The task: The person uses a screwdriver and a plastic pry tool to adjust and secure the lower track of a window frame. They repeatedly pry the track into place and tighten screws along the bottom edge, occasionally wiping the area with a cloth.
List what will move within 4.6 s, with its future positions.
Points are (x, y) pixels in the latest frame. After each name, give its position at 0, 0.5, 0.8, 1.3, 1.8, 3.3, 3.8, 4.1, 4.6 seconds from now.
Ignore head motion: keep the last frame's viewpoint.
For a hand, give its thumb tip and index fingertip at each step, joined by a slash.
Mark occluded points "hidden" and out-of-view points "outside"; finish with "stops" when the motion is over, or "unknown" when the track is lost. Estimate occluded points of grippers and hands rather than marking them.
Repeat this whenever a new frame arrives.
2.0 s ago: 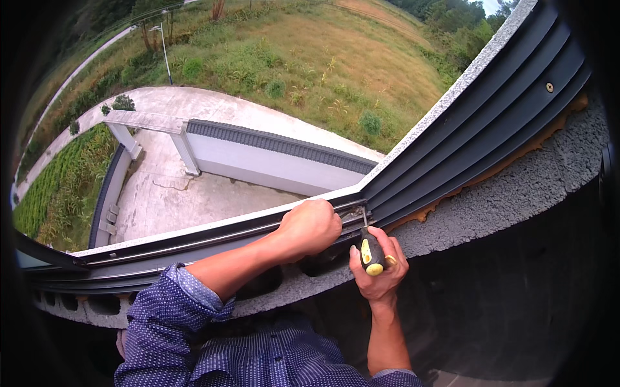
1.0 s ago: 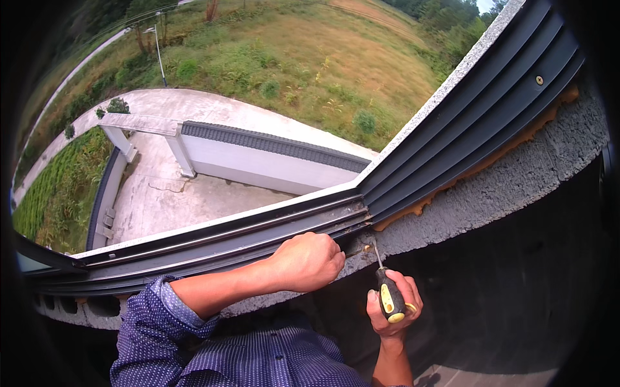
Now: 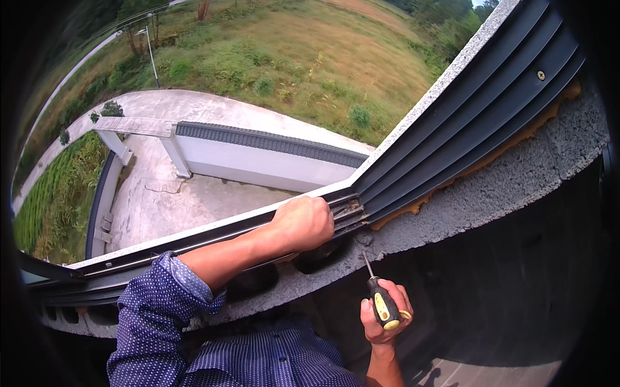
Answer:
black and yellow screwdriver: (379, 294) (377, 293) (375, 292) (377, 291) (375, 289) (367, 287) (365, 289) (363, 293) (362, 294)
thin pry tool: (342, 212) (335, 212) (338, 212) (332, 219) (342, 215) (344, 200) (338, 201) (338, 202) (300, 204)
left hand: (327, 217)/(314, 226) (327, 215)/(314, 225) (323, 216)/(312, 228) (319, 220)/(305, 235) (330, 225)/(317, 233) (327, 205)/(316, 224) (327, 200)/(313, 220) (325, 204)/(312, 216) (284, 217)/(274, 227)

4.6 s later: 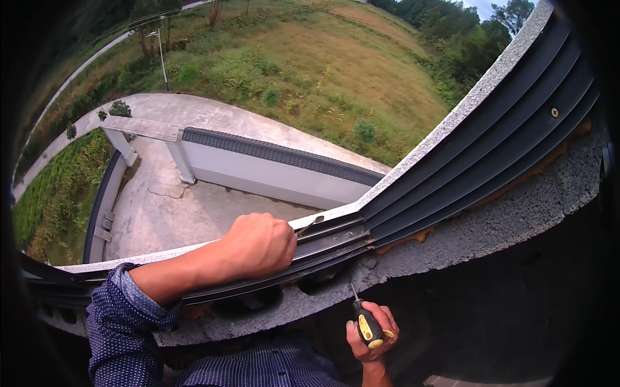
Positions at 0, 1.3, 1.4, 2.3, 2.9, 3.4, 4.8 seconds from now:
black and yellow screwdriver: (364, 315) (361, 315) (361, 316) (358, 319) (356, 319) (358, 318) (387, 285)
thin pry tool: (307, 226) (351, 223) (352, 223) (350, 223) (353, 227) (323, 242) (340, 249)
left hand: (291, 239)/(280, 248) (332, 225)/(321, 237) (338, 221)/(323, 236) (339, 229)/(325, 238) (343, 236)/(328, 246) (306, 255)/(291, 264) (328, 256)/(312, 267)
right hand: (346, 325)/(364, 304) (343, 324)/(360, 304) (343, 324)/(360, 304) (341, 326)/(358, 306) (338, 325)/(356, 306) (340, 325)/(358, 305) (369, 289)/(388, 269)

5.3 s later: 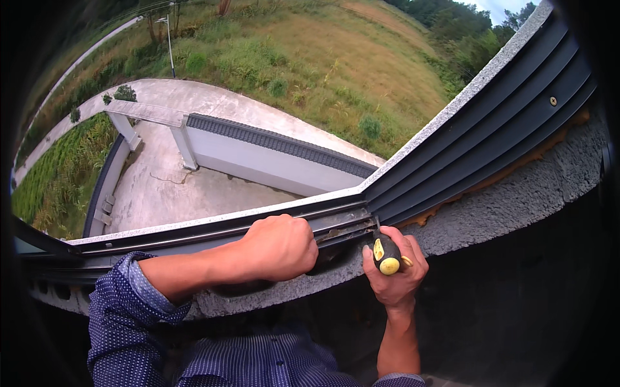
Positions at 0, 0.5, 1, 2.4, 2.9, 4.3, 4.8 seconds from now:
black and yellow screwdriver: (383, 247) (391, 226) (393, 230) (402, 269) (382, 254) (364, 249) (380, 255)
thin pry tool: (325, 237) (349, 230) hidden (333, 255) (334, 260) hidden (353, 221)
left hand: (308, 246)/(294, 254) (323, 237)/(312, 247) (343, 232)/(334, 245) (321, 264)/(306, 269) (307, 285)/(303, 282) (333, 235)/(323, 249) (331, 237)/(318, 245)
right hand: (365, 251)/(383, 228) (373, 234)/(384, 216) (377, 236)/(388, 219) (387, 281)/(401, 255) (366, 260)/(382, 237) (356, 254)/(365, 230) (364, 260)/(380, 237)

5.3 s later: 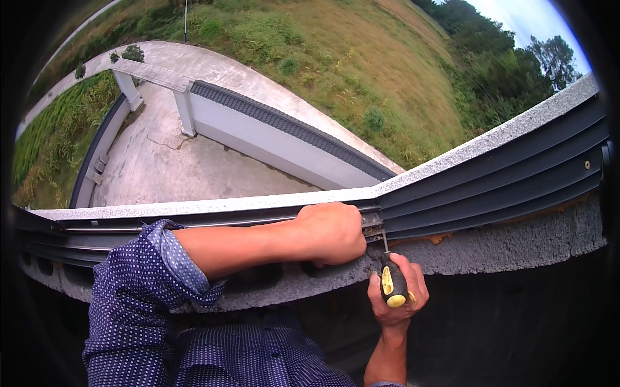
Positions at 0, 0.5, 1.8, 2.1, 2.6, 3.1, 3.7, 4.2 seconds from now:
black and yellow screwdriver: (389, 271) (381, 273) (389, 275) (390, 278) (399, 291) (390, 270) (395, 269) (398, 276)
thin pry tool: (371, 233) (367, 234) (367, 234) (369, 235) (353, 253) (354, 238) (369, 233) (370, 239)
left hand: (348, 240)/(330, 251) (346, 241)/(330, 251) (351, 234)/(334, 252) (357, 237)/(336, 252) (341, 263)/(319, 268) (337, 238)/(322, 258) (354, 235)/(337, 251) (361, 239)/(339, 257)
right hand: (372, 274)/(393, 254) (364, 277)/(384, 256) (371, 278)/(392, 256) (372, 283)/(393, 263) (384, 298)/(403, 277) (374, 273)/(394, 252) (378, 273)/(398, 253) (380, 279)/(400, 259)

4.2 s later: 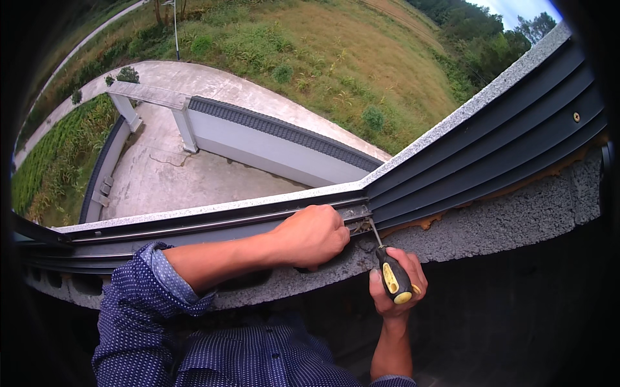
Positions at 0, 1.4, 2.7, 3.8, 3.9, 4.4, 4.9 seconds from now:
left hand: (346, 231)/(326, 251) (321, 241)/(316, 232) (335, 229)/(323, 235) (337, 225)/(332, 232) (336, 227)/(331, 235) (336, 226)/(334, 238) (341, 227)/(339, 238)

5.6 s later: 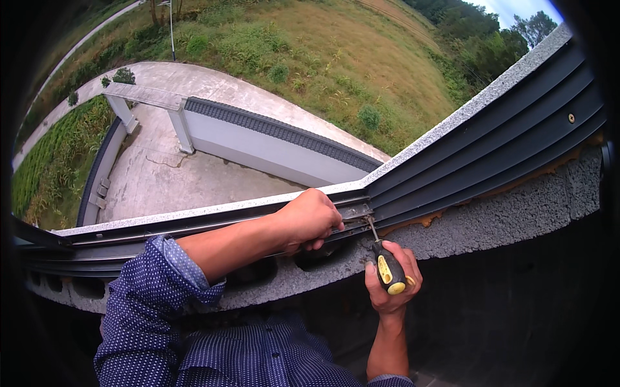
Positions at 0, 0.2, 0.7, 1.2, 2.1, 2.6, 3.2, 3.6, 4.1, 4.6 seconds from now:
black and yellow screwdriver: (386, 260) (385, 261) (387, 261) (384, 263) (377, 285) (365, 295) (369, 299) (376, 307) (377, 304) (385, 283)
thin pry tool: (352, 222) (352, 222) (350, 220) (350, 223) (344, 238) (327, 258) (331, 254) (331, 230) (366, 217) hidden
left hand: (340, 220)/(338, 230) (338, 221)/(336, 231) (335, 221)/(335, 231) (334, 221)/(333, 231) (330, 235)/(327, 249) (298, 276)/(295, 268) (299, 275)/(295, 270) (308, 239)/(297, 243) (347, 234)/(340, 230) (347, 279)/(341, 270)
right hand: (367, 265)/(385, 242) (366, 266)/(385, 242) (369, 265)/(388, 242) (366, 268)/(385, 244) (357, 290)/(379, 267) (351, 301)/(367, 279) (351, 304)/(371, 283) (358, 313)/(379, 292) (359, 310)/(379, 290) (369, 290)/(374, 276)

